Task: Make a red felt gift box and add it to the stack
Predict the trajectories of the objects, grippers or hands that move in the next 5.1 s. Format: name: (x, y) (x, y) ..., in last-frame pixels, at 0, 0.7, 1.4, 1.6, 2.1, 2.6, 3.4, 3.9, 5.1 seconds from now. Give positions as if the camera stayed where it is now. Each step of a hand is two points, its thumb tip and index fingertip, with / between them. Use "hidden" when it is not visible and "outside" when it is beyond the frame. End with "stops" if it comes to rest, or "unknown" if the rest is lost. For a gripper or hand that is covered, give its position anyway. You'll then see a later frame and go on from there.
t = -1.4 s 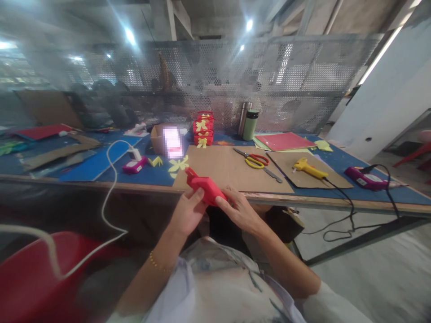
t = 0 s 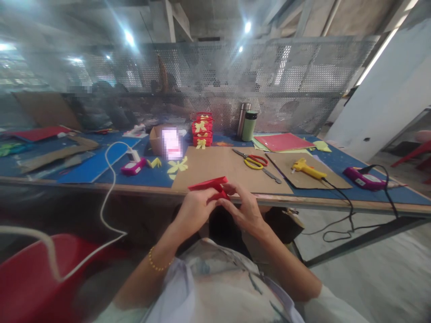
red felt gift box with handle: (213, 188) (216, 188) (222, 191) (224, 192) (224, 195) (221, 195) (220, 197) (225, 202) (232, 214)
left hand: (222, 201)/(227, 199) (220, 202)/(220, 199) (216, 190)/(210, 177) (217, 191)/(215, 180) (213, 200)/(215, 194) (210, 196)/(208, 199) (212, 198)/(216, 195) (215, 205)/(221, 204) (224, 216)/(228, 222)
right hand: (219, 200)/(219, 188) (222, 199)/(220, 202) (231, 198)/(232, 203) (232, 199)/(232, 203) (231, 201)/(232, 204) (245, 190)/(242, 193) (238, 194)/(233, 196) (237, 196)/(232, 196) (233, 198)/(226, 201)

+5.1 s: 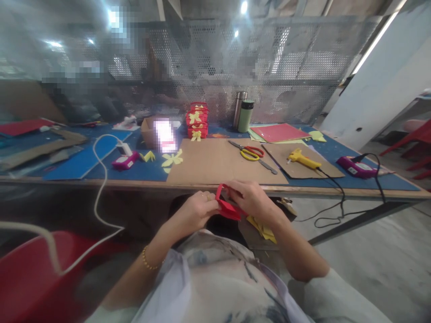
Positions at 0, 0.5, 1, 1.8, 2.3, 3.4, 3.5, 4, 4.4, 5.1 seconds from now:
red felt gift box with handle: (228, 206) (228, 207) (230, 215) (231, 217) (230, 217) (220, 199) (220, 198) (217, 197) stops
left hand: (220, 208)/(224, 214) (220, 209)/(222, 216) (219, 213)/(222, 218) (220, 215)/(224, 221) (220, 215)/(224, 221) (212, 200)/(211, 198) (212, 200)/(212, 199) (212, 198)/(212, 191) (210, 194)/(205, 188) (207, 198)/(206, 188)
right hand: (229, 190)/(222, 193) (223, 191)/(223, 199) (226, 194)/(215, 193) (225, 196)/(215, 198) (223, 197)/(216, 198) (231, 182)/(223, 187) (227, 180)/(222, 187) (222, 187)/(218, 188) (223, 187)/(218, 189) (221, 184)/(217, 185)

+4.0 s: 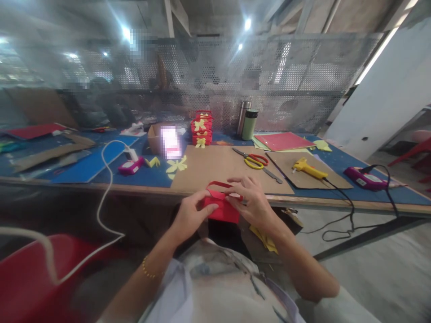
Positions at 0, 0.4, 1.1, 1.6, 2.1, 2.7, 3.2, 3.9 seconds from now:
left hand: (217, 206)/(217, 199) (215, 202)/(210, 196) (211, 206)/(210, 195) (214, 208)/(209, 196) (217, 208)/(206, 191) (215, 209)/(208, 190) (211, 206)/(206, 186) (214, 201)/(205, 186)

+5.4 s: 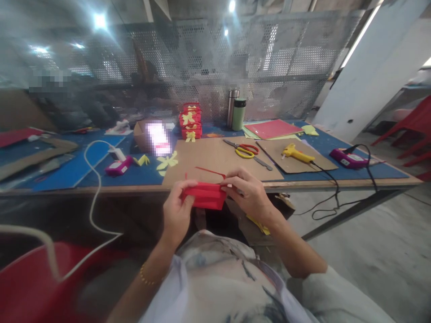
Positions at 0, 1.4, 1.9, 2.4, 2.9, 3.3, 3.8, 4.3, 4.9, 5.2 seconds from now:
red felt gift box with handle: (205, 195) (204, 197) (206, 197) (197, 184) (209, 188) (211, 185) (210, 183) (213, 183) (213, 177) (211, 178)
left hand: (191, 192)/(196, 185) (198, 198)/(196, 186) (200, 190)/(206, 188) (188, 181)/(192, 179) (198, 188)/(201, 183) (205, 185)/(204, 180) (205, 183)/(205, 178) (206, 182)/(207, 177) (197, 189)/(199, 178) (201, 188)/(205, 177)
right hand: (223, 186)/(219, 189) (210, 207)/(200, 188) (214, 204)/(202, 196) (232, 196)/(221, 190) (215, 182)/(206, 180) (216, 182)/(208, 178) (213, 185)/(209, 175) (212, 183)/(210, 176) (212, 173)/(211, 177) (210, 174)/(209, 180)

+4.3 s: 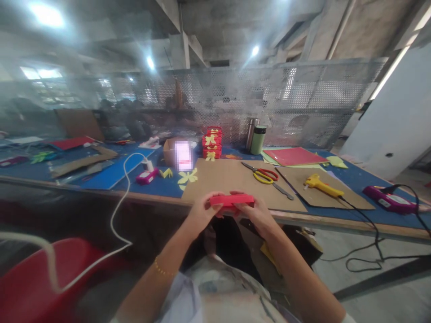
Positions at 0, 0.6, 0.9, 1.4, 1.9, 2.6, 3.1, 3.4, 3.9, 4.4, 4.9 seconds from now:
red felt gift box with handle: (232, 202) (232, 196) (230, 197) (219, 197) (222, 203) (223, 204) (223, 204) (223, 205) (225, 207) (226, 206) (229, 208)
left hand: (225, 200)/(225, 196) (215, 205)/(219, 195) (219, 205)/(224, 194) (213, 201)/(215, 193) (218, 205)/(220, 197) (212, 209)/(215, 197) (210, 209)/(213, 197) (211, 210)/(214, 199) (214, 197)/(215, 198) (215, 203)/(221, 209) (226, 207)/(230, 206)
right hand: (231, 202)/(228, 195) (232, 192)/(230, 196) (230, 193)/(227, 198) (241, 192)/(231, 194) (231, 206)/(225, 193) (233, 206)/(227, 196) (235, 206)/(228, 195) (236, 205)/(230, 195) (238, 207)/(231, 197) (240, 209)/(231, 199) (230, 216)/(219, 211)

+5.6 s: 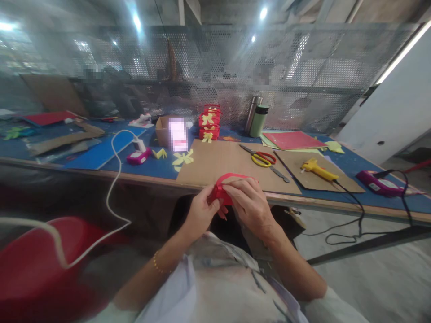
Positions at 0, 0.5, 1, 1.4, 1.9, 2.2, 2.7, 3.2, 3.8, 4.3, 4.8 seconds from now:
red felt gift box with handle: (226, 190) (226, 190) (222, 185) (213, 186) (211, 185) (212, 186) (216, 191) (210, 185) (217, 187) (220, 188) (221, 189)
left hand: (227, 198)/(227, 189) (226, 196)/(224, 185) (224, 192)/(221, 185) (217, 190)/(215, 189) (214, 189)/(208, 175) (207, 192)/(204, 175) (207, 194)/(217, 184) (199, 180)/(198, 172) (209, 184)/(206, 175) (213, 185)/(211, 175) (215, 185)/(211, 178)
right hand: (230, 195)/(216, 189) (227, 197)/(216, 190) (224, 196)/(214, 188) (217, 193)/(207, 185) (216, 192)/(205, 184) (216, 193)/(206, 183) (218, 194)/(209, 188) (238, 185)/(229, 180) (230, 184)/(223, 179) stops

